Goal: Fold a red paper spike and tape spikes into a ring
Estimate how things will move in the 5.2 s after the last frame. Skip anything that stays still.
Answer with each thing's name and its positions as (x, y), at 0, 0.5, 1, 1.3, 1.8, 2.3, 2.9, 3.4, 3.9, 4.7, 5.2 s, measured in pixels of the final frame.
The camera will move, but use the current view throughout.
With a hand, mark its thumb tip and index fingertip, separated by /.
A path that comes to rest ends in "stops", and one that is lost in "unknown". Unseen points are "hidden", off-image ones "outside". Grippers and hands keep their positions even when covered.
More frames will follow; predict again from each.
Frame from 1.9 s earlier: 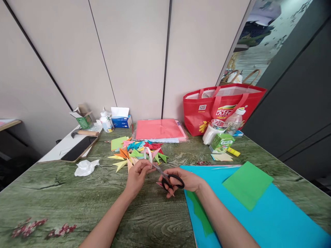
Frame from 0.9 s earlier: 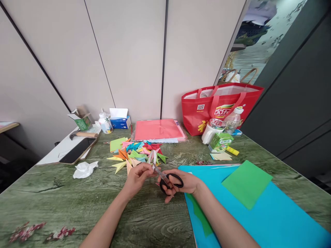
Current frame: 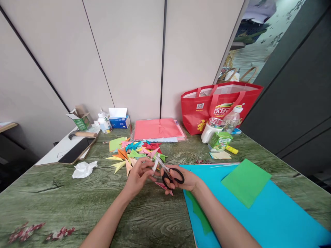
black-handled scissors: (168, 173) (173, 159) (174, 159) (174, 159) (174, 162) (168, 176) (165, 179) (165, 180) (164, 179) (182, 157) (182, 159)
thin white tape roll: (156, 163) (156, 165) (162, 168) (162, 169) (162, 168) (148, 160) (154, 160) (152, 159) (155, 159) (154, 167) (156, 172)
left hand: (154, 170)/(152, 164) (155, 171)/(149, 152) (161, 181)/(160, 164) (161, 182)/(159, 162) (158, 182)/(161, 168) (150, 169)/(138, 152) (154, 175)/(147, 158) (152, 173)/(145, 155) (152, 172)/(143, 157) (153, 174)/(154, 159) (153, 169)/(144, 153)
right hand: (172, 172)/(162, 176) (174, 160)/(168, 157) (167, 163)/(169, 159) (168, 163)/(170, 160) (168, 161)/(170, 160) (174, 177)/(162, 182) (165, 176)/(159, 187) (165, 176)/(160, 184) (173, 194)/(159, 186) (181, 163)/(185, 158) (184, 161)/(187, 160)

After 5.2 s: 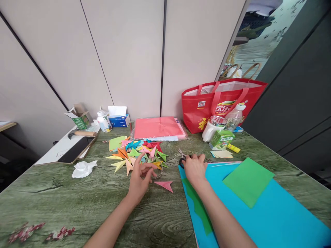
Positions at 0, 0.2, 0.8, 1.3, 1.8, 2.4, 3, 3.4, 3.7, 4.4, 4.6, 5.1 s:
pink folded paper spike: (165, 185) (165, 185) (166, 186) (158, 171) (156, 167) (156, 168) stops
left hand: (153, 169)/(144, 152) (154, 167)/(143, 151) (163, 185)/(154, 155) (159, 174)/(146, 152) (157, 169)/(146, 154) (156, 169)/(143, 154) (160, 171)/(146, 155) (160, 171)/(145, 155) (160, 171)/(145, 155) (160, 172)/(147, 155) (161, 174)/(148, 155) (161, 173)/(149, 156)
right hand: (185, 160)/(188, 159) (175, 157)/(174, 158) (166, 179)/(165, 162) (161, 178)/(163, 158) (158, 175)/(165, 154) (163, 167)/(162, 170) (160, 170)/(162, 174) (159, 172)/(161, 174) (159, 173)/(161, 175) (158, 173)/(163, 173) (158, 174)/(163, 173) (159, 171)/(160, 176)

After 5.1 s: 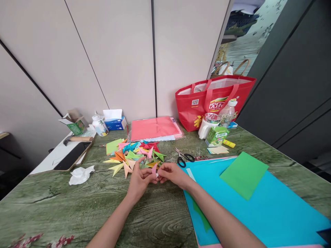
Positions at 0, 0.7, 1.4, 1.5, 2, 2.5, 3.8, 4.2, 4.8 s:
pink folded paper spike: (155, 171) (161, 185) (162, 191) (162, 190) (161, 183) (157, 188) (153, 185) stops
left hand: (158, 174)/(146, 158) (152, 181)/(157, 176) (156, 186)/(164, 184) (155, 186)/(164, 184) (156, 180)/(160, 173) (147, 164)/(151, 162) (155, 173)/(153, 161) (153, 177)/(157, 166) (153, 168)/(155, 166)
right hand: (157, 172)/(158, 176) (161, 180)/(160, 177) (162, 181)/(159, 177) (160, 180)/(159, 178) (158, 174)/(158, 173) (156, 173)/(158, 179) (165, 163)/(164, 152) (164, 166)/(160, 151) (160, 166)/(165, 152)

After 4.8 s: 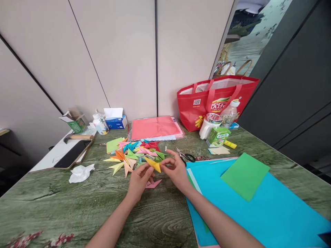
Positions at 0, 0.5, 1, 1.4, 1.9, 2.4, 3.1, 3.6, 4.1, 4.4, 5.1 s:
yellow folded paper spike: (154, 165) (152, 164) (148, 165) (150, 165) (151, 165) (151, 166) (148, 165) (150, 166) (153, 168) (157, 174) (157, 177)
small white tape piece: (166, 148) (162, 156) (157, 164) (155, 167) (155, 166) (155, 167) (154, 167) (154, 168) hidden hidden hidden
left hand: (153, 168)/(156, 165) (155, 170)/(154, 168) (151, 168)/(149, 169) (156, 170)/(153, 172) (157, 171)/(154, 172) (157, 171)/(154, 173) (154, 169)/(151, 171) (156, 171)/(153, 171) (158, 172)/(157, 173) (152, 173)/(156, 171) (150, 179)/(156, 172)
right hand: (161, 166)/(166, 152) (156, 172)/(161, 155) (160, 165)/(157, 166) (156, 169)/(155, 170) (156, 169)/(156, 170) (155, 169)/(155, 170) (156, 173)/(149, 168) (157, 167)/(154, 166) (155, 167)/(156, 168) (157, 169)/(157, 168) (157, 171)/(157, 171)

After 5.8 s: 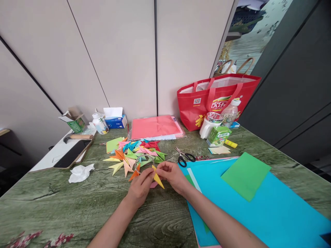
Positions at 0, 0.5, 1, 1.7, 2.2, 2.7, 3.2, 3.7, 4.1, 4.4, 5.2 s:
yellow folded paper spike: (157, 178) (155, 166) (155, 165) (155, 166) (155, 166) (156, 167) (156, 167) (155, 167) (156, 167) (155, 166) (143, 156)
left hand: (150, 180)/(156, 172) (154, 171)/(154, 169) (158, 173)/(157, 170) (157, 172)/(157, 171) (158, 171)/(157, 171) (158, 174)/(157, 173) (157, 173)/(156, 172) (157, 173)/(156, 172) (156, 172)/(156, 172) (156, 172)/(156, 171) (145, 163)/(144, 161)
right hand: (157, 170)/(159, 169) (158, 165)/(158, 168) (158, 170)/(156, 171) (158, 170)/(155, 171) (159, 170)/(155, 172) (157, 171)/(156, 174) (159, 170)/(156, 174) (158, 171)/(155, 175) (158, 172)/(156, 175) (159, 168)/(158, 171) (168, 160)/(169, 156)

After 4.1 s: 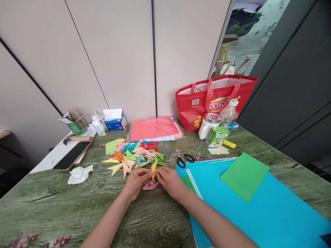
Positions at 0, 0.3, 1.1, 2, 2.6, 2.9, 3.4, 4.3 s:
pink folded paper spike: (151, 186) (151, 186) (151, 186) (154, 170) (158, 168) stops
yellow folded paper spike: (154, 168) (154, 168) (141, 158) (142, 158) (150, 163) (150, 164) stops
left hand: (155, 174)/(154, 174) (155, 174)/(154, 173) (143, 164)/(142, 162) (144, 164)/(143, 162) (151, 169)/(152, 167) (151, 169)/(151, 168) (153, 171)/(153, 170) (154, 172)/(153, 172)
right hand: (157, 174)/(155, 177) (157, 170)/(156, 173) (166, 161)/(167, 157) (156, 165)/(153, 168) (156, 169)/(156, 166) (157, 169)/(161, 159) (156, 170)/(156, 163) (155, 171)/(155, 165)

